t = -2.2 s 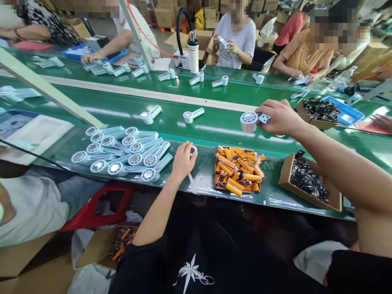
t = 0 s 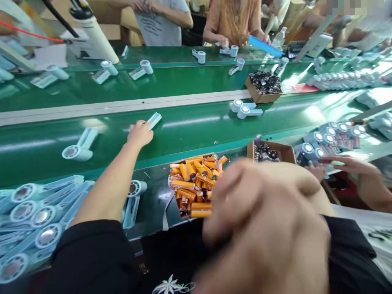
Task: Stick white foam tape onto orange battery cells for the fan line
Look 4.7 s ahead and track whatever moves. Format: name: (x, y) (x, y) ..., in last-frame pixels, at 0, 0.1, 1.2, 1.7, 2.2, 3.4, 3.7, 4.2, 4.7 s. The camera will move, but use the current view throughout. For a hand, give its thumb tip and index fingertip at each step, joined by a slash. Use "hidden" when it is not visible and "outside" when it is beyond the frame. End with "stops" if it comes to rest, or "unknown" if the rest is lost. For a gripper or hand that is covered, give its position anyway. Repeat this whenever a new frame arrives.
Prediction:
white foam tape roll: hidden hidden hidden hidden (177, 178) (172, 207) (177, 215) (157, 258) (183, 245)
light blue fan body: (151, 123) (153, 123) (154, 194) stops
light blue fan body: (80, 147) (80, 147) (148, 162) (132, 173) (137, 182) stops
light blue fan body: hidden hidden (74, 154) (84, 145) (122, 172) (128, 233) stops
left hand: (154, 132)/(152, 123) (155, 134)/(153, 125) (145, 210)/(146, 200) (102, 154)/(101, 142) (129, 161)/(124, 155) (166, 220)/(170, 217) (174, 230)/(176, 216) outside/(150, 283) (166, 261)/(178, 258)

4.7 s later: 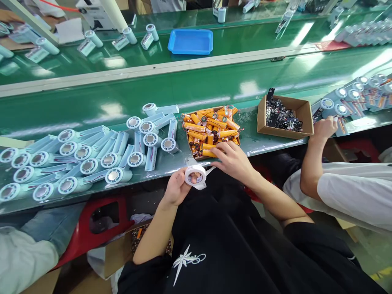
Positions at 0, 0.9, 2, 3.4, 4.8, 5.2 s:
white foam tape roll: (195, 176) (203, 168) (204, 163) (205, 120) stops
light blue fan body: (157, 109) (157, 109) (157, 109) (193, 100) (192, 91) (207, 72)
orange battery cell: (210, 150) (216, 147) (226, 145) (318, 164) (199, 95) (203, 89)
left hand: (182, 173)/(192, 180) (194, 160)/(199, 168) (200, 171)/(205, 169) (193, 97)/(192, 96) (197, 87)/(197, 87) (204, 111)/(207, 106)
right hand: (213, 162)/(213, 154) (219, 150)/(208, 142) (224, 151)/(221, 140) (301, 167)/(301, 153) (199, 101)/(199, 98) (211, 86)/(211, 85)

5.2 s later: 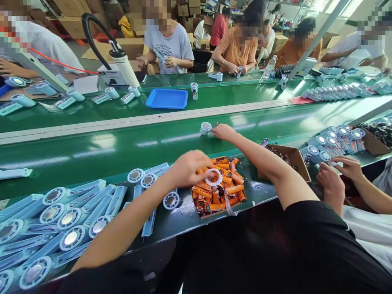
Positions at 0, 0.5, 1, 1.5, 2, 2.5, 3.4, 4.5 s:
white foam tape roll: (213, 176) (206, 188) (207, 199) (212, 198) (211, 200) (221, 203) (228, 204) (231, 201)
light blue fan body: (209, 128) (233, 137) stops
orange battery cell: (207, 144) (220, 144) (247, 145) stops
orange battery cell: hidden hidden (232, 186) (239, 188) (279, 165) (237, 194) (241, 196) (246, 202)
left hand: (210, 167)/(212, 161) (204, 198)/(208, 193) (202, 207)/(212, 204) (206, 208)/(218, 202) (208, 209)/(218, 202) (215, 212)/(226, 208) (223, 209)/(230, 207) (224, 207)/(226, 209)
right hand: (211, 136)/(211, 134) (228, 229)/(232, 224) (233, 193)/(225, 185) (242, 188)/(235, 171) (268, 172)/(275, 164) (236, 203)/(228, 179) (238, 205)/(232, 195) (244, 209)/(237, 192)

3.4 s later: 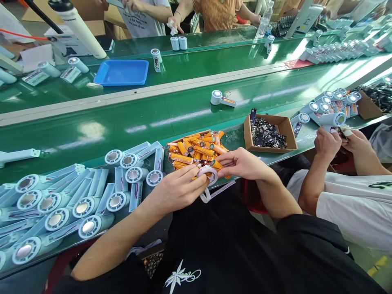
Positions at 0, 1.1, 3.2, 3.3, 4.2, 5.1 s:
white foam tape roll: (207, 176) (209, 173) (199, 154) stops
light blue fan body: (122, 154) (122, 154) (148, 130) (151, 129) (172, 121) (170, 116)
orange battery cell: (219, 167) (222, 172) (318, 200) (320, 200) (168, 107) (172, 116)
left hand: (201, 181)/(208, 178) (200, 178)/(204, 180) (150, 138)/(147, 135) unknown
right hand: (214, 175)/(212, 167) (220, 179)/(214, 164) (294, 184)/(316, 176) (294, 185)/(314, 176) (187, 112)/(193, 101) (187, 120)/(185, 115)

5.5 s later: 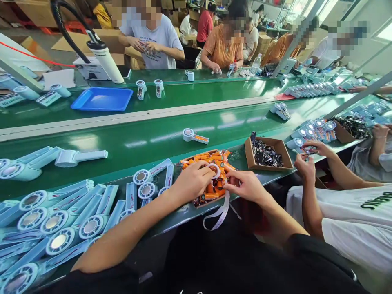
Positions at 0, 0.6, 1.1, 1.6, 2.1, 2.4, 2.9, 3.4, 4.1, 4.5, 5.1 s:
white foam tape roll: (213, 171) (181, 194) (182, 195) (188, 190) (190, 196) (203, 203) (202, 195) (224, 199) (207, 175) stops
light blue fan body: (149, 173) (149, 173) (149, 173) (149, 173) (149, 173) (149, 173) (149, 173) (149, 173) (160, 162) (177, 146) (178, 145)
orange battery cell: hidden hidden (195, 171) (207, 198) (229, 206) (223, 188) (219, 189) (253, 159) (254, 167) (204, 136) (183, 147)
left hand: (211, 182)/(215, 177) (178, 202)/(187, 195) (179, 206)/(188, 199) (199, 197)/(190, 194) (193, 203)/(197, 199) (198, 210)/(208, 207) (201, 200)/(205, 197) (222, 199)/(225, 195) (156, 166)/(158, 165) (176, 151)/(176, 148) (183, 142)/(180, 138)
right hand: (225, 184)/(226, 181) (216, 221)/(215, 212) (194, 173)/(195, 171) (206, 203)/(200, 198) (225, 213)/(211, 197) (218, 198)/(209, 178) (214, 198)/(206, 179) (241, 160)/(252, 148) (246, 166)/(256, 155) (198, 136)/(197, 130) (185, 151)/(183, 148)

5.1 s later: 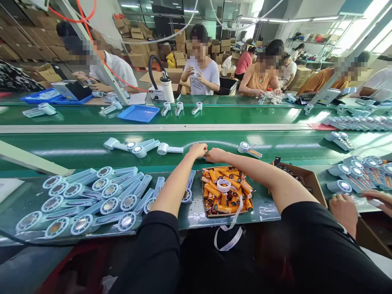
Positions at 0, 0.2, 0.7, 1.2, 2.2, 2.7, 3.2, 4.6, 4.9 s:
white foam tape roll: (224, 185) (224, 185) (222, 187) (194, 195) (217, 206) (240, 232) (221, 179) stops
light blue fan body: (203, 154) (206, 152) (224, 155) stops
light blue fan body: (168, 149) (168, 149) (168, 149) (168, 149) (168, 149) (168, 149) (191, 149) (211, 154) (214, 156)
orange battery cell: (207, 157) (211, 156) (229, 155) stops
orange battery cell: hidden hidden hidden (220, 200) (228, 197) (290, 170) (271, 185) (217, 157) (219, 157)
left hand: (208, 153)/(206, 150) (210, 150)/(208, 148) (220, 193)/(225, 191) (191, 202)/(201, 198) (213, 212)/(221, 210) (239, 232)/(240, 230) (195, 148)/(192, 144) (214, 152)/(211, 152) (214, 152)/(213, 152)
right hand: (207, 161)/(207, 159) (211, 158)/(208, 154) (237, 201)/(236, 202) (217, 214)/(219, 208) (227, 204)/(224, 193) (270, 179)/(275, 170) (272, 190)/(278, 177) (219, 160)/(214, 157) (220, 158)/(216, 153)

